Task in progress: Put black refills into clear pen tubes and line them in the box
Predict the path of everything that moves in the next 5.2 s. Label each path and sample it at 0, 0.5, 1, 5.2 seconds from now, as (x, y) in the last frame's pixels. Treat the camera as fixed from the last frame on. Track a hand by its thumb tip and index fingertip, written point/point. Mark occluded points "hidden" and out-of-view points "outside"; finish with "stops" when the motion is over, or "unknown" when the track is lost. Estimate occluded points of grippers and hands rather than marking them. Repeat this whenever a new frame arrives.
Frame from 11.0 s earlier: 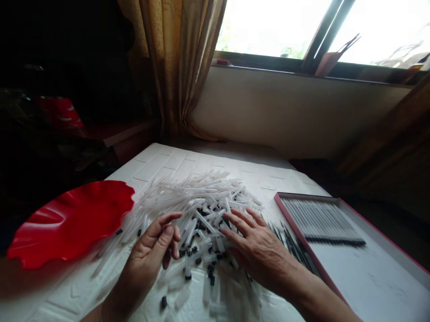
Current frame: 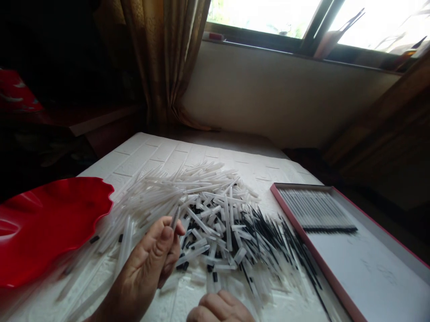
clear pen tube with black refill: (174, 222) (196, 258) (208, 263) (349, 208)
left hand: (172, 228)/(182, 239) (203, 259)/(210, 263) (209, 267)/(214, 271) unknown

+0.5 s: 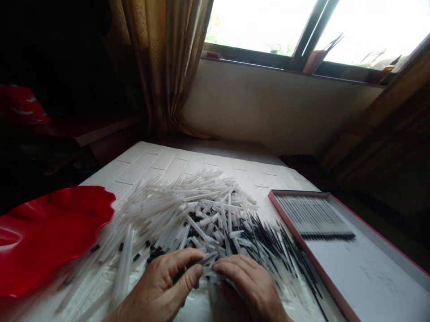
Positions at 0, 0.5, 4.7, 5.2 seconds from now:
clear pen tube with black refill: (195, 264) (207, 268) (344, 213) (347, 215)
left hand: (202, 266)/(209, 270) (208, 273)/(213, 278) unknown
right hand: (220, 282)/(213, 272) (233, 269)/(228, 262) (339, 221)/(341, 216) (340, 220)/(343, 216)

